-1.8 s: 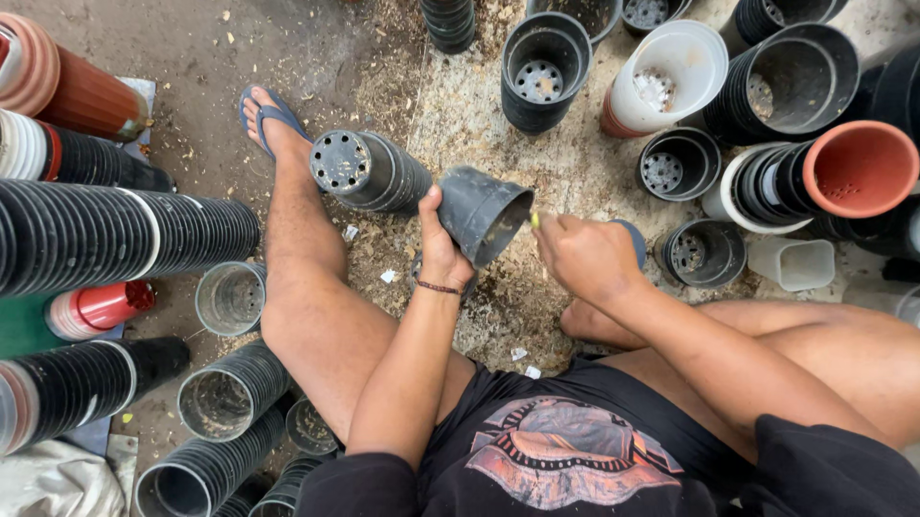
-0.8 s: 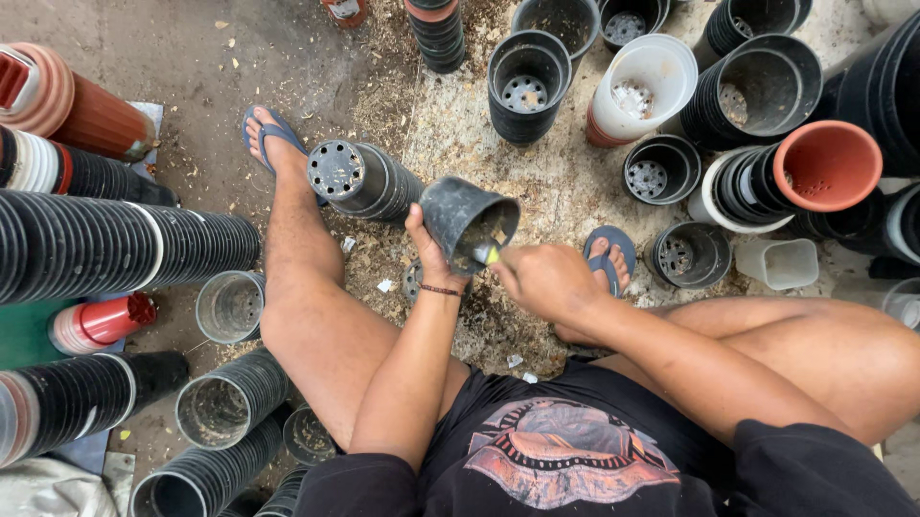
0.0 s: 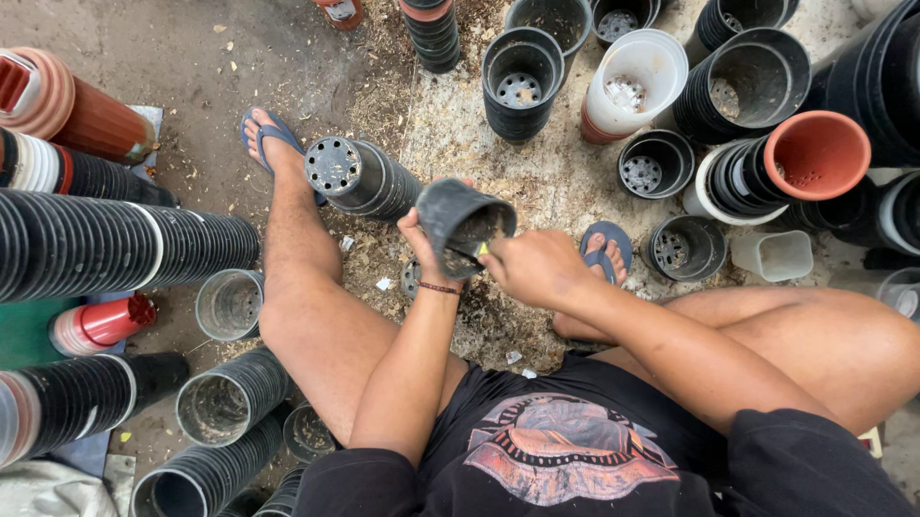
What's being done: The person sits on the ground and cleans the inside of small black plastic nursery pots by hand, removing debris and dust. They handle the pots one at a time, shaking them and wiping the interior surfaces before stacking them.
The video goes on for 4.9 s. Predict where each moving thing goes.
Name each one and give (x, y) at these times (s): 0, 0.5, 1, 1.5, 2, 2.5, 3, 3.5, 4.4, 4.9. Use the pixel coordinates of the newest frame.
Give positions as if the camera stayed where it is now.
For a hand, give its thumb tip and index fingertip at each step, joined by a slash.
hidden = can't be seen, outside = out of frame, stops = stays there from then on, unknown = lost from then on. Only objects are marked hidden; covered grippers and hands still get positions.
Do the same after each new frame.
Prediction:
small black plastic nursery pot: (466, 227) (456, 223) (472, 217) (468, 213) (463, 210) (454, 211) (459, 210) (482, 210) stops
small knife with yellow-green handle: (483, 250) (478, 264) (495, 236) (532, 238) (515, 252) (508, 259) (503, 259) (549, 199) (534, 252) (532, 210)
left hand: (410, 203)/(443, 177) (394, 203)/(445, 179) (409, 197)/(459, 185) (414, 188)/(419, 174) (414, 195)/(407, 169) (398, 200)/(404, 155) (400, 194)/(420, 164) (436, 183)/(463, 181) (447, 187)/(445, 169) (423, 187)/(461, 176)
right hand: (493, 246)/(513, 254) (494, 261)/(512, 266) (513, 251)/(517, 243) (560, 279)/(549, 248) (540, 265)/(545, 261) (514, 265)/(533, 272) (511, 273)/(523, 276) (551, 215)/(557, 198) (549, 255)/(557, 254) (539, 220)/(545, 226)

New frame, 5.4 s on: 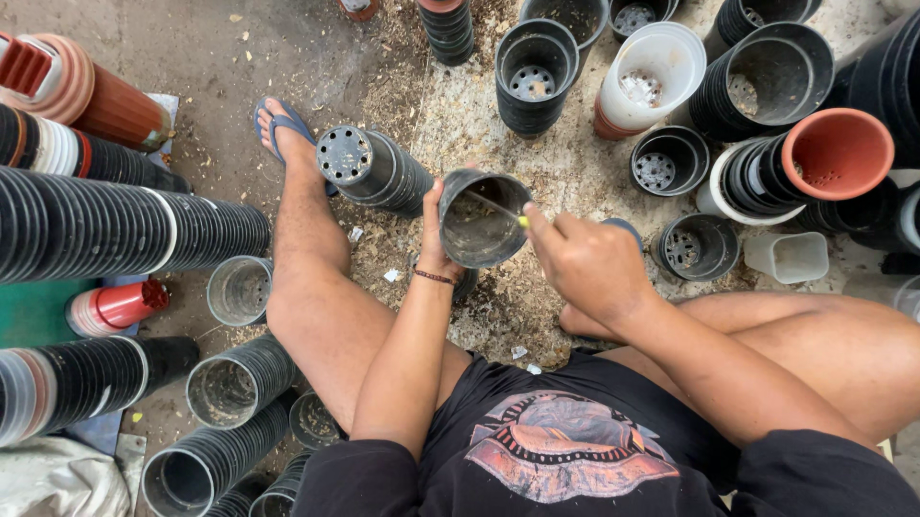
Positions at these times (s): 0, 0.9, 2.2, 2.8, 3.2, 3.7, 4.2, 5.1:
small knife with yellow-green handle: (522, 221) (500, 244) (515, 225) (504, 232) (512, 215) (499, 218) (496, 217) (499, 229)
right hand: (531, 248)/(524, 222) (522, 252)/(507, 224) (526, 241)/(518, 225) (515, 245)/(508, 229) (525, 232)/(519, 206) (513, 238)/(508, 210) (519, 238)/(506, 210) (529, 244)/(505, 221)

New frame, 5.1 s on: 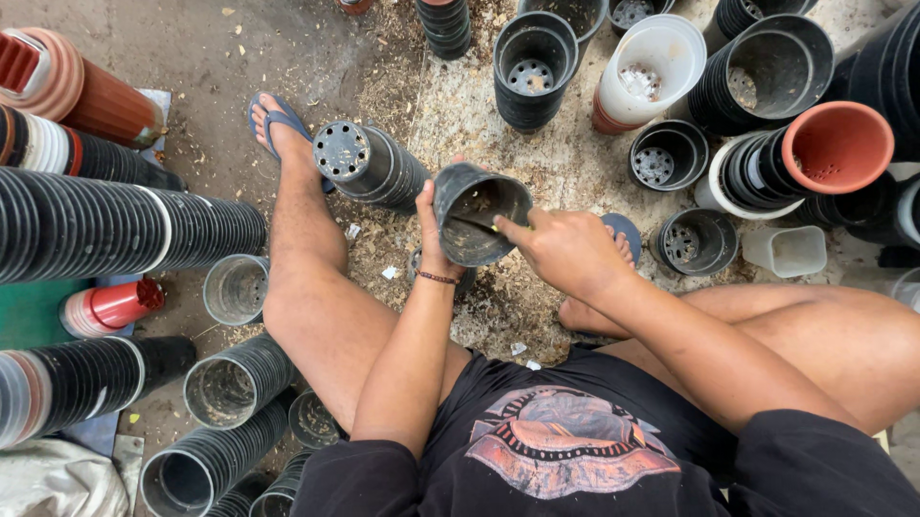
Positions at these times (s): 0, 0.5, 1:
small knife with yellow-green handle: (497, 227) (519, 215) (536, 206)
left hand: (425, 184)/(463, 160) (435, 195)/(451, 159) (452, 203)/(440, 149)
right hand: (528, 241)/(504, 218) (537, 246)/(523, 211) (539, 226)/(536, 213)

